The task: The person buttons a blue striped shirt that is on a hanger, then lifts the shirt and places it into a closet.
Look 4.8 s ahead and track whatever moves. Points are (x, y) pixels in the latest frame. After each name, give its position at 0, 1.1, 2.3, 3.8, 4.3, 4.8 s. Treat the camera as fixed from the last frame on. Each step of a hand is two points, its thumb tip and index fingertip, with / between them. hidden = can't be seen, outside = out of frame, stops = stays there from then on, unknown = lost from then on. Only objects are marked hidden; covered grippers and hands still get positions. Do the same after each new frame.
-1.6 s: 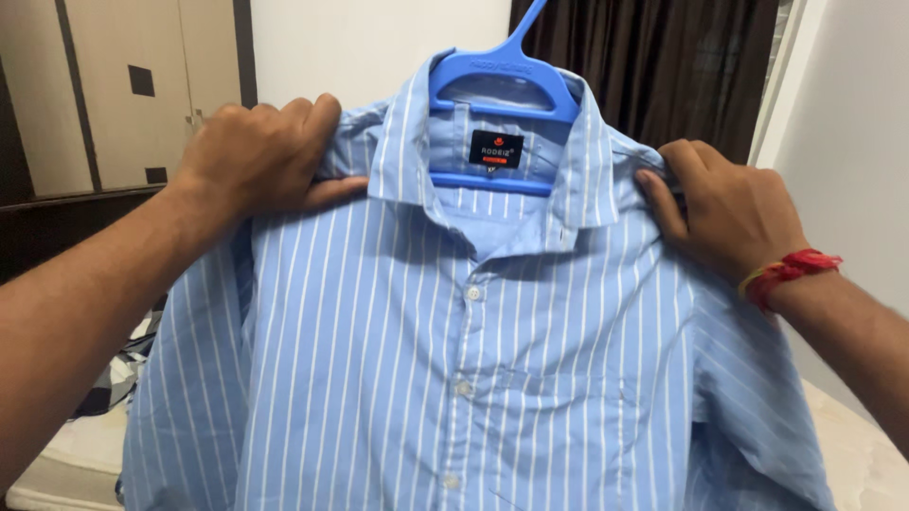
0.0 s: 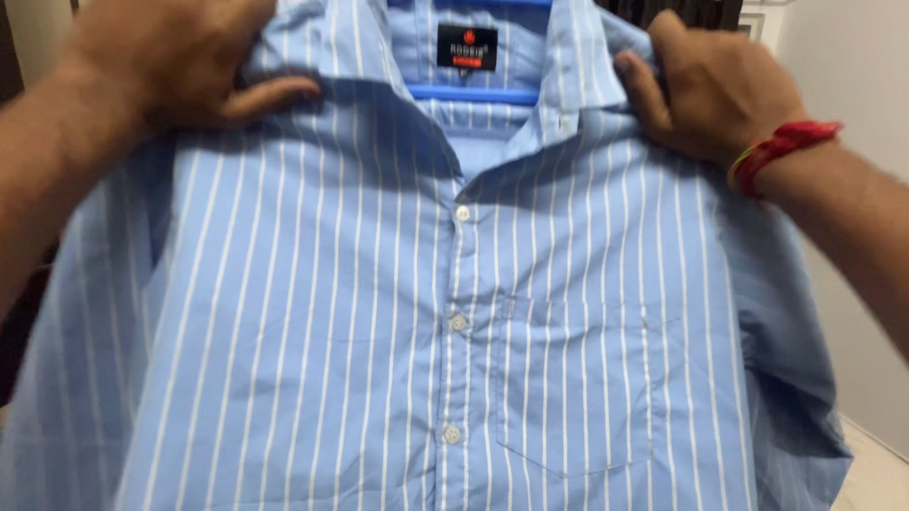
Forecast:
blue striped shirt on a blue hanger: (459, 277) (499, 264) (499, 148) (438, 27) outside outside
left hand: (305, 100)/(254, 12) (356, 87)/(279, 29) (402, 83)/(369, 53) outside outside unknown
right hand: (629, 65)/(674, 62) (680, 54)/(714, 62) (595, 81)/(613, 88) (599, 69)/(609, 64) outside outside

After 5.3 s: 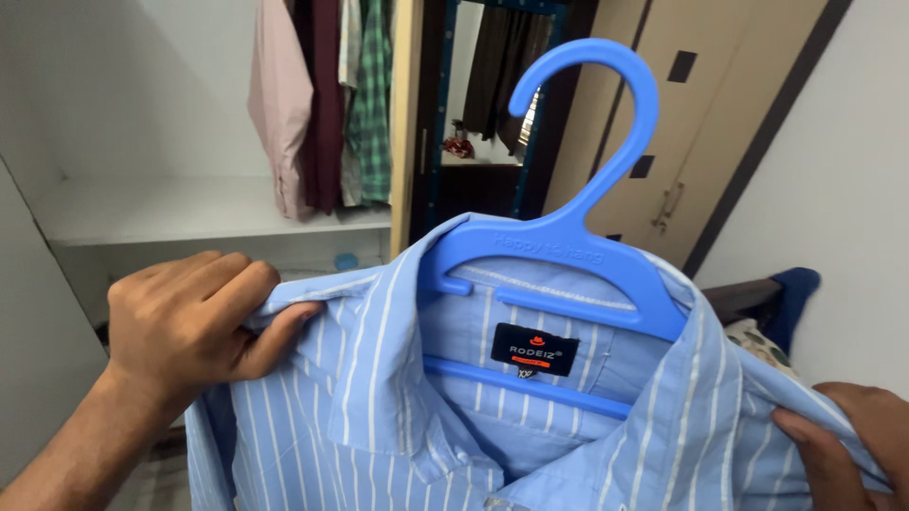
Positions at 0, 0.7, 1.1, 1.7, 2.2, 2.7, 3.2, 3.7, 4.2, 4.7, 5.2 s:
blue striped shirt on a blue hanger: (497, 454) (433, 420) (413, 411) (410, 418) (417, 422) (436, 425) (457, 423) (485, 431) (496, 416) (471, 385) (456, 372)
left hand: (318, 296)/(249, 309) (213, 245)/(134, 269) (173, 212)/(90, 232) (164, 211)/(71, 237) (164, 219)/(70, 240) (197, 225)/(111, 245) (245, 225)/(154, 250) (273, 230)/(188, 249) (291, 232)/(216, 246) (284, 208)/(229, 224) (284, 186)/(235, 192)
right hand: (773, 411)/(793, 399) (652, 249)/(660, 246) (600, 212)/(618, 210) (601, 208)/(611, 207) (598, 212)/(614, 211) (612, 218)/(635, 221) (622, 213)/(643, 215) (645, 209)/(669, 218) (649, 210)/(673, 222) (623, 197)/(652, 199) (620, 193)/(646, 193)

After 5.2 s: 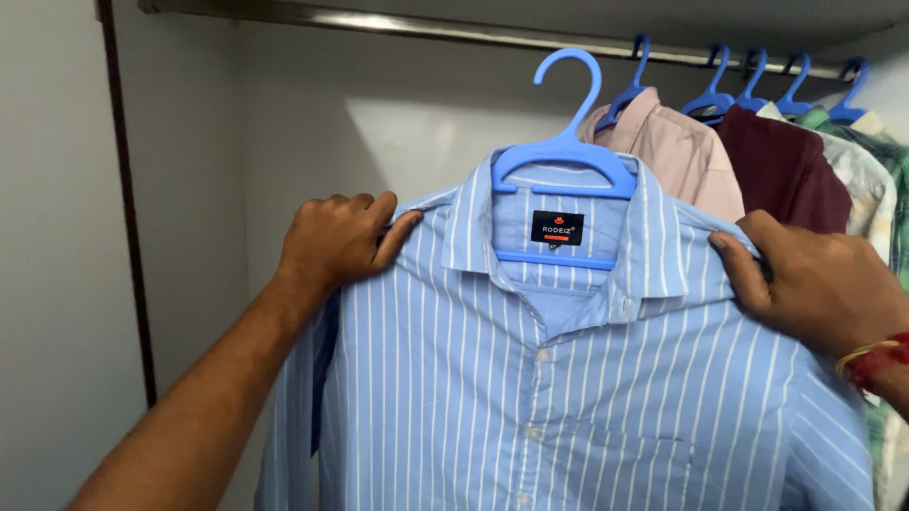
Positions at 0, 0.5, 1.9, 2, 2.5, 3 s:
blue striped shirt on a blue hanger: (538, 397) (518, 394) (493, 339) stops
left hand: (415, 218)/(378, 220) (411, 220)/(390, 211) (416, 177)/(430, 153) (415, 176)/(430, 152) (409, 175)/(419, 161) (412, 185)/(422, 172)
right hand: (720, 247)/(750, 250) (698, 257)/(734, 258) (607, 220)/(615, 188) (594, 219)/(605, 189) (579, 209)/(597, 186) (582, 215)/(594, 187)

